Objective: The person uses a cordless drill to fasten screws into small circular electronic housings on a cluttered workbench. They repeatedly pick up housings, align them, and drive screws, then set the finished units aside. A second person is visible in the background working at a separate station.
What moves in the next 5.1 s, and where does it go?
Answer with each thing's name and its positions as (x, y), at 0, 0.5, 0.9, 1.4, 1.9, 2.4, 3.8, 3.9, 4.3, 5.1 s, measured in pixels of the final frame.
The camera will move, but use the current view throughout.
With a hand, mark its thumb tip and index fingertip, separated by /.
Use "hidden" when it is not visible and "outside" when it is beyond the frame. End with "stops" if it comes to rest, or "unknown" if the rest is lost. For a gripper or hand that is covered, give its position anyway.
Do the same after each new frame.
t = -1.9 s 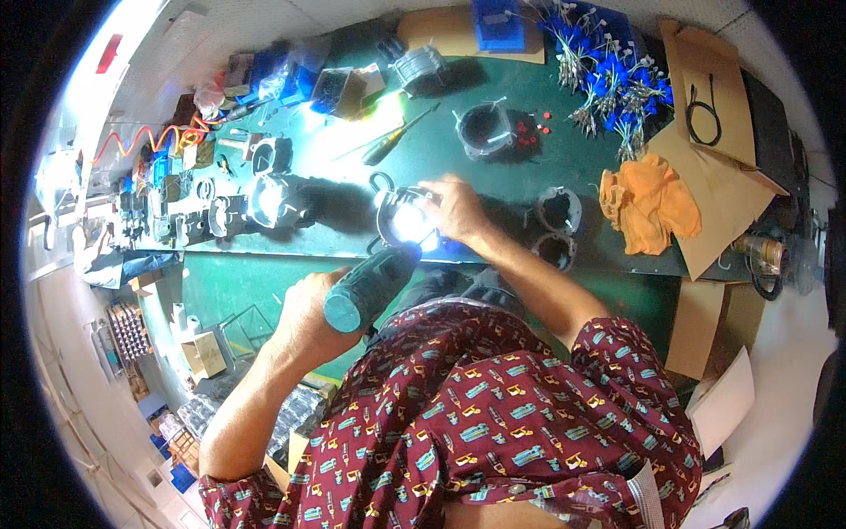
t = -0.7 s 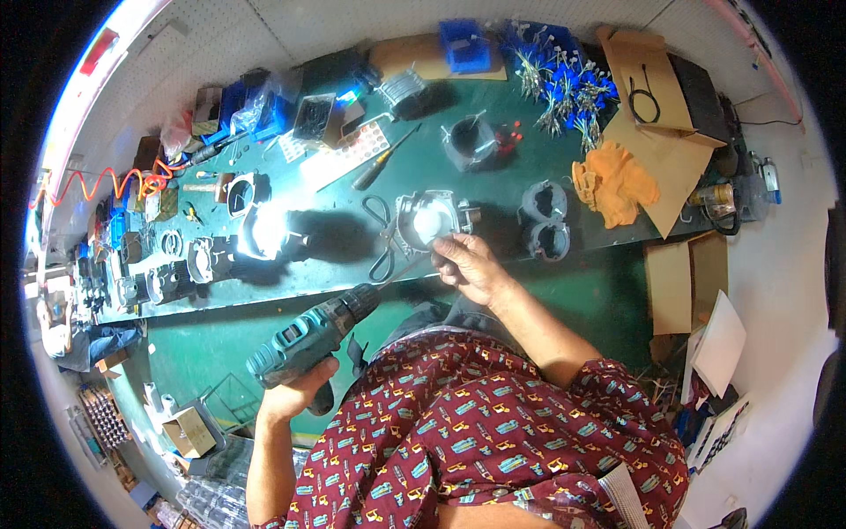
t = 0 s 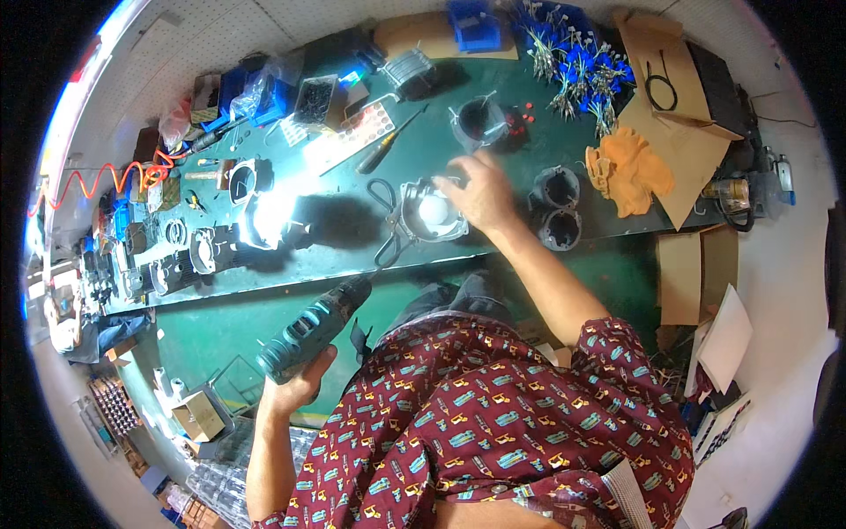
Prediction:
teal cordless drill: (309, 332) (329, 308) (333, 308) (339, 304) (342, 298) (344, 297) (338, 288) (338, 288) (336, 292) (317, 309)
left hand: (331, 354)/(324, 343) (333, 336)/(325, 314) (342, 339)/(335, 325) (347, 333)/(341, 319) (341, 331)/(334, 314) (347, 332)/(339, 315) (345, 320)/(327, 293) (347, 321)/(327, 293) (338, 327)/(332, 303) (337, 344)/(329, 309)
right hand: (440, 180)/(453, 165) (433, 191)/(433, 183) (428, 192)/(427, 187) (429, 190)/(429, 187) (422, 189)/(426, 188) (422, 189)/(426, 188) (419, 189)/(424, 189) (419, 188)/(422, 188) (417, 188)/(422, 188) (424, 183)/(426, 174)

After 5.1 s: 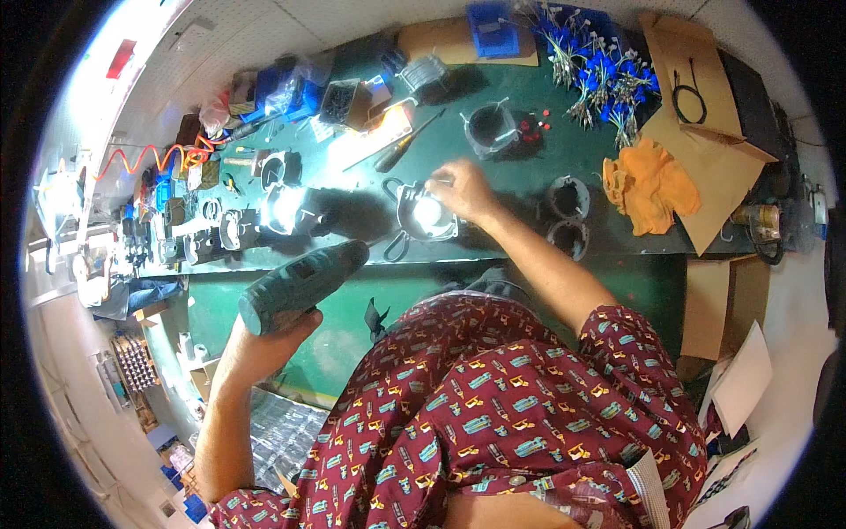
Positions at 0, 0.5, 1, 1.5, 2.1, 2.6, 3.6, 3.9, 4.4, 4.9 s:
teal cordless drill: (300, 287) (309, 281) (292, 243) (322, 201) (421, 133) (418, 139) stops
pneumatic screwdriver with orange coiled hose: (245, 131) (245, 131) (245, 131) (245, 131) (245, 131) (245, 131) (256, 134) (251, 142) (220, 144) (211, 207)
left hand: (317, 320)/(316, 289) (340, 309)/(331, 284) (324, 252)/(322, 256) (349, 210)/(340, 195) (419, 160)/(405, 143) (375, 183)/(374, 170) (270, 122)/(253, 145) (256, 130)/(259, 143) (207, 141)/(220, 138) (184, 201)/(198, 177)
right hand: (431, 186)/(436, 177) (445, 162)/(437, 172) (526, 92)/(524, 91) (546, 92)/(559, 91) (568, 295)/(576, 290) (534, 287)/(538, 282) (455, 291)/(464, 296) (452, 272)/(460, 276) (467, 258)/(473, 262) (536, 274)/(537, 274)

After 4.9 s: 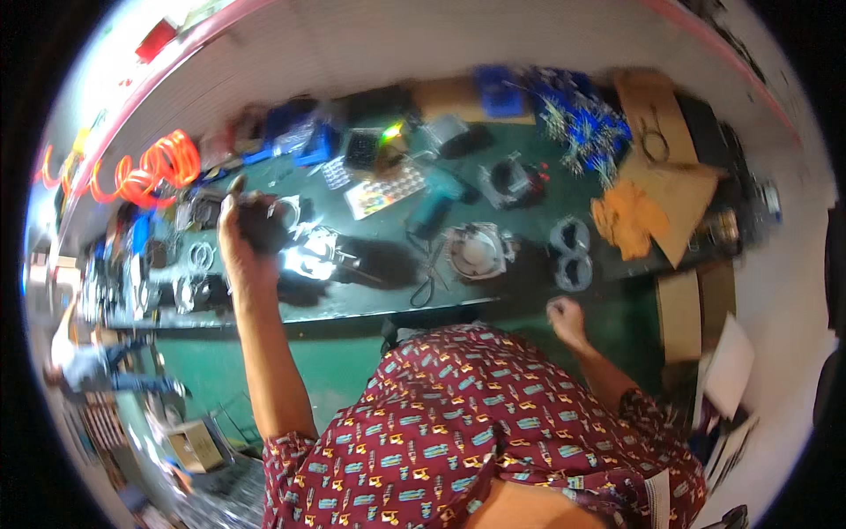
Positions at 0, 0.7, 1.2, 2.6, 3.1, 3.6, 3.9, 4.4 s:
pneumatic screwdriver with orange coiled hose: (255, 220) (390, 199) (395, 200) (402, 214) (401, 271) (400, 272) (422, 273) (444, 288)
left hand: (234, 200)/(248, 180) (427, 182)/(427, 182) (437, 186)/(433, 182) (465, 210)/(459, 193) (451, 263)/(439, 250) (448, 263)/(436, 250) (473, 275)/(469, 258) (484, 285)/(486, 264)
right hand: (550, 306)/(549, 306) (487, 241)/(494, 223) stops

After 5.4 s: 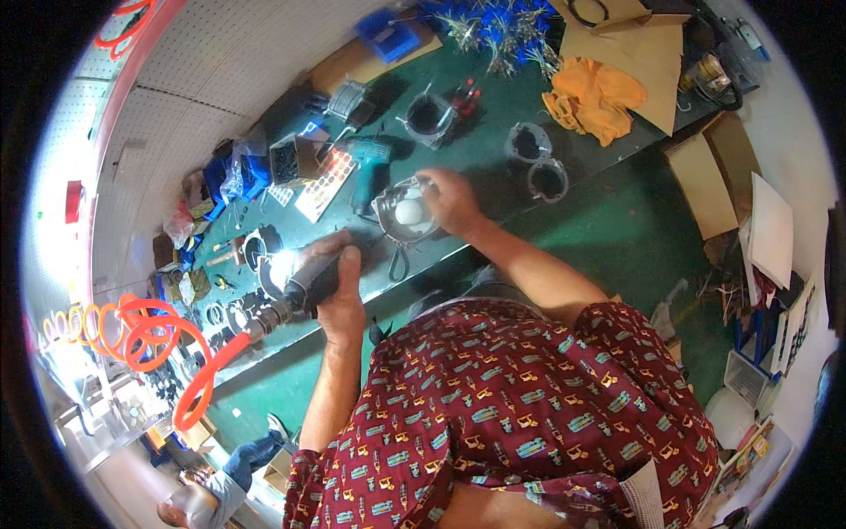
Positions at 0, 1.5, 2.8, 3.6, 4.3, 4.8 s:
pneumatic screwdriver with orange coiled hose: (313, 282) (333, 251) (341, 249) (378, 271) (398, 219) (297, 250)
left hand: (352, 252)/(342, 243) (376, 230)/(363, 214) (387, 225)/(372, 212) (422, 248)/(407, 232) (435, 210)/(422, 199) (352, 224)/(330, 201)

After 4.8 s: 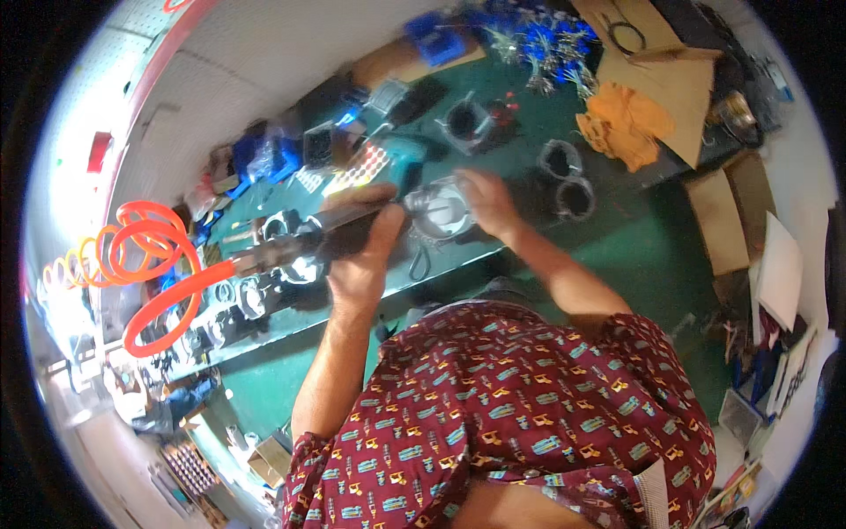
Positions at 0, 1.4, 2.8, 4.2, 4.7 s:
pneumatic screwdriver with orange coiled hose: (337, 231) (253, 258) (259, 220) (256, 303) (270, 293)
left hand: (396, 214)/(377, 188) (273, 238)/(268, 232) (288, 214)/(282, 213) (282, 286)/(272, 276) (299, 280)/(285, 273)
right hand: (462, 186)/(459, 173) (357, 251)/(366, 215) (351, 255)/(354, 219) stops

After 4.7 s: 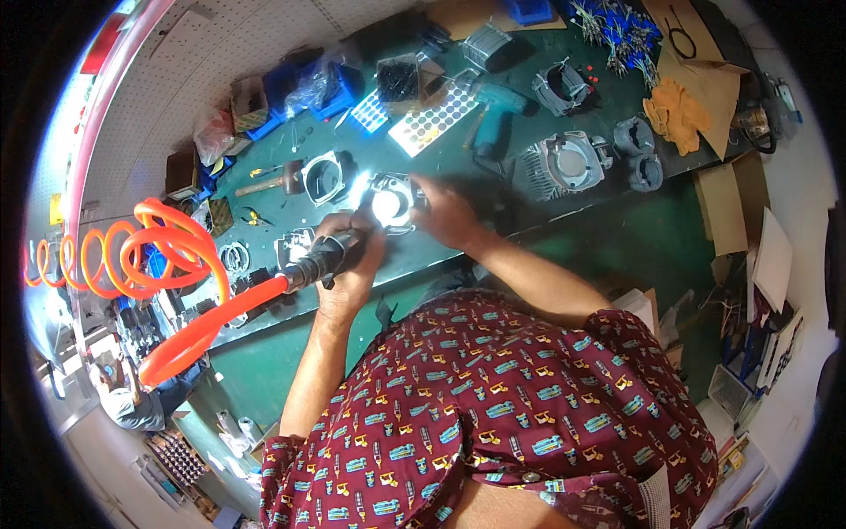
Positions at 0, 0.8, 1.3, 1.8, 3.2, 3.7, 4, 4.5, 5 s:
pneumatic screwdriver with orange coiled hose: (338, 253) (281, 259) (282, 245) (289, 196) (396, 190) (360, 209) (275, 245) (227, 270) (246, 244)
left hand: (380, 234)/(363, 226) (316, 227)/(305, 220) (312, 216)/(308, 211) (332, 185)/(322, 181) (434, 198)/(424, 181) (405, 200)/(395, 195) (321, 217)/(313, 206) (250, 245)/(241, 241) (275, 230)/(266, 221)
right hand: (414, 214)/(416, 176) (413, 209)/(415, 172) (409, 214)/(416, 173) (413, 215)/(417, 173) (429, 184)/(424, 164) (414, 187)/(411, 168) (417, 182)/(419, 158) (337, 246)/(341, 206) (357, 232)/(355, 200)

